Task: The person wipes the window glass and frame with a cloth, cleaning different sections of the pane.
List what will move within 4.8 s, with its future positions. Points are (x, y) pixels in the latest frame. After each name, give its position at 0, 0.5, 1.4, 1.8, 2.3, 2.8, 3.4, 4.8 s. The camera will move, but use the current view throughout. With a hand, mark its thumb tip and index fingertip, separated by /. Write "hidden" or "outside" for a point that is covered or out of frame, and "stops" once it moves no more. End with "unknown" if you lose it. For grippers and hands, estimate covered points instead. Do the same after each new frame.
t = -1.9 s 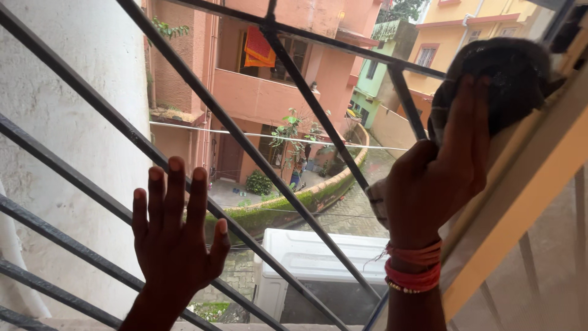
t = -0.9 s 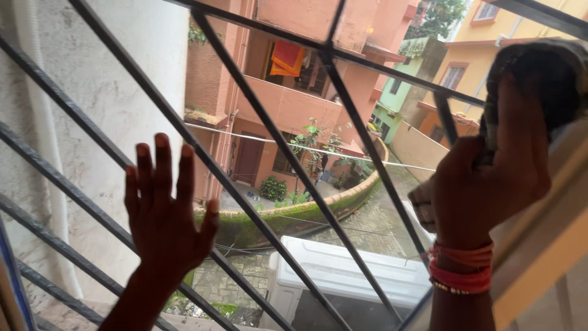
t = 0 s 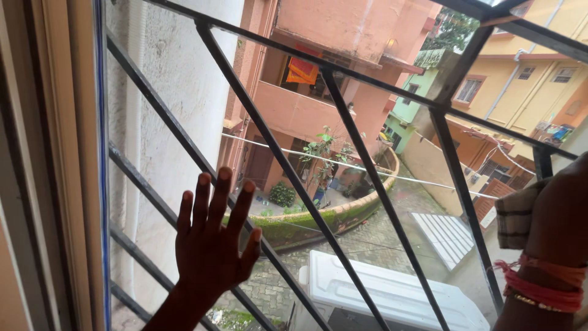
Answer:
dark grey-green checked cloth: (528, 211) (381, 88) (262, 8) (231, 6) outside (127, 15) outside (208, 58)
left hand: (257, 228)/(246, 183) (254, 230)/(246, 186) (191, 236)/(179, 191) (197, 238)/(184, 193) (175, 230)/(157, 183) (172, 231)/(157, 184) (175, 230)/(164, 181) (165, 225)/(158, 178)
right hand: (534, 145)/(531, 122) (359, 154)/(346, 97) (261, 77)/(223, 11) (246, 88)/(229, 61) (272, 30)/outside (158, 85)/(113, 51) outside (213, 122)/(166, 74)

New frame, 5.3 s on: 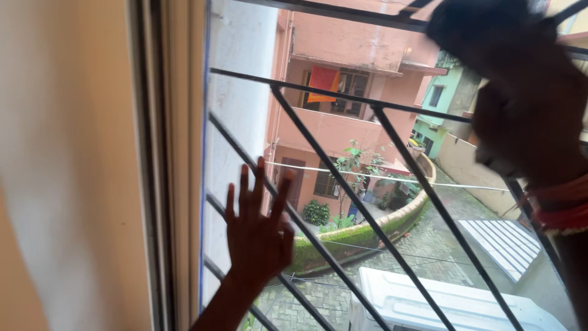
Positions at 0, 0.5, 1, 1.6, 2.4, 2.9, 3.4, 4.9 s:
dark grey-green checked cloth: (482, 29) (464, 111) (493, 74) outside outside outside outside outside
left hand: (291, 214)/(292, 174) (391, 225)/(402, 185) (439, 228)/(453, 184) (446, 225)/(461, 182) (485, 229)/(508, 185) (485, 229)/(508, 185) (487, 229)/(512, 186) (309, 275)/(318, 242)
right hand: (466, 99)/(434, 74) (452, 144)/(432, 133) (486, 115)/(476, 83) outside outside outside outside (567, 182)/(566, 126)

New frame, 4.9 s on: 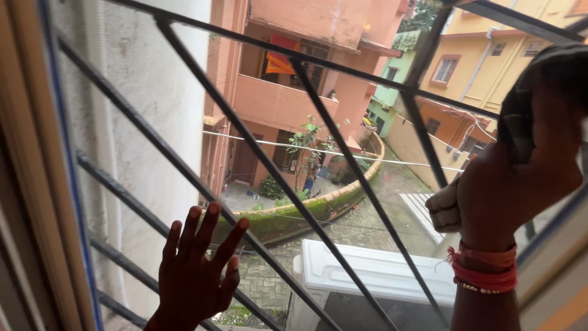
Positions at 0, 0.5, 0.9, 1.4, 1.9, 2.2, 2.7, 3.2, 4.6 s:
dark grey-green checked cloth: (542, 101) (288, 122) (330, 58) (186, 96) outside (108, 11) (90, 126) (185, 88) (137, 221)
left hand: (237, 258)/(245, 223) (234, 267)/(238, 232) (187, 249)/(183, 213) (183, 245)/(180, 208) (166, 251)/(158, 214) (167, 252)/(156, 216) (173, 251)/(164, 216) (155, 270)/(135, 234) (159, 282)/(133, 238)
right hand: (491, 156)/(496, 96) (279, 178)/(254, 128) (315, 135)/(273, 68) (194, 162)/(145, 109) (164, 52)/outside (113, 68)/(49, 15) (83, 159)/(34, 127) (183, 133)/(143, 88) (123, 257)/(110, 240)

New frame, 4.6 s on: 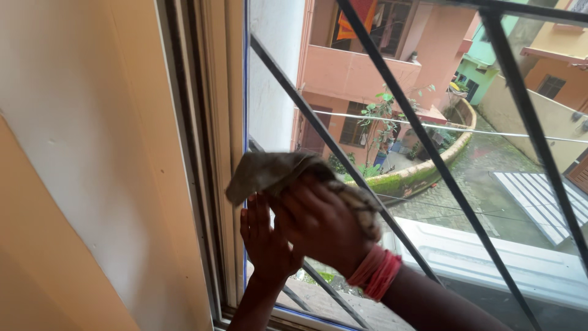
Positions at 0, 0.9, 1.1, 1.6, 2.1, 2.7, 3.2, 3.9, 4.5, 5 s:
dark grey-green checked cloth: (294, 179) (410, 168) (381, 221) (542, 49) (420, 232) (574, 112) (465, 239) outside outside outside
left hand: (301, 235)/(277, 197) (376, 262)/(383, 234) (372, 263)/(361, 236) (406, 276)/(427, 250) (414, 286)/(407, 254) (424, 280)/(455, 255) (425, 284)/(444, 265) (478, 292)/(511, 264) (490, 307)/(519, 271) (520, 321)/(548, 285)
right hand: (285, 210)/(275, 195) (395, 199)/(380, 185) (373, 249)/(363, 231) (527, 92)/(516, 68) (420, 263)/(408, 247) (564, 142)/(531, 127) (470, 266)/(462, 255) outside/(574, 191) outside outside

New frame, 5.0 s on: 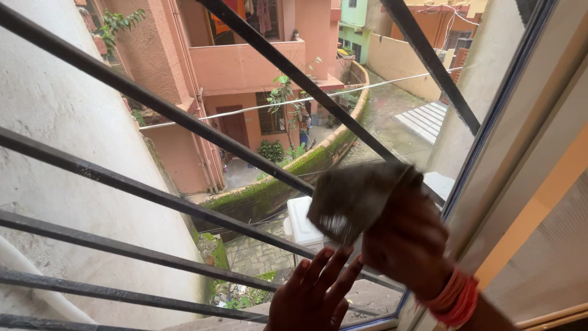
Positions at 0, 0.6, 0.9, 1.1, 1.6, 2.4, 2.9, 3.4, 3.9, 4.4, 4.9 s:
dark grey-green checked cloth: (366, 196) (456, 46) (499, 67) (472, 125) (448, 204) (341, 275) (294, 243) (279, 280) (280, 223) (279, 280) (272, 218)
left hand: (347, 304)/(355, 262) (356, 298)/(372, 257) (356, 287)/(377, 249) (356, 285)/(375, 249) (335, 299)/(347, 263) (299, 307)/(308, 276) (269, 316)/(278, 289) (277, 322)/(280, 293) (270, 311)/(279, 286) (272, 323)/(280, 297) (249, 322)/(262, 289)
right hand: (359, 222)/(364, 227) (432, 132)/(434, 72) (442, 131)/(477, 72) (427, 180)/(460, 131) (421, 239)/(438, 195) (335, 288)/(323, 275) (295, 272)/(275, 255) (280, 298)/(269, 289) (285, 250)/(261, 235) (282, 296)/(274, 296) (280, 256)/(263, 248)

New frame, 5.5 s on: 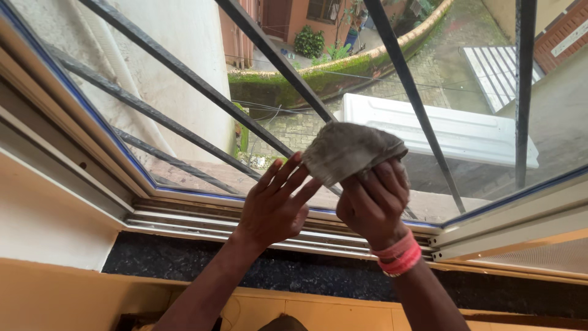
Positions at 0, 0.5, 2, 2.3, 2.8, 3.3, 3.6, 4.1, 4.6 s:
dark grey-green checked cloth: (354, 154) (347, 111) (272, 174) (275, 149) (267, 121) (234, 185) (227, 144) (222, 115) (202, 180)
left hand: (301, 198)/(325, 174) (280, 193)/(309, 177) (252, 196)/(251, 172) (237, 203)/(245, 175) (231, 212)/(239, 188) (234, 217)/(234, 195) (220, 213)/(221, 188) (197, 202)/(178, 179) (194, 207)/(176, 180)
right hand: (356, 173)/(341, 164) (331, 141)/(315, 129) (269, 196)/(262, 194) (280, 180)/(257, 162) (262, 156)/(241, 140) (237, 209)/(226, 201) (231, 176)/(207, 158) (218, 154)/(193, 140) (205, 206)/(184, 190)

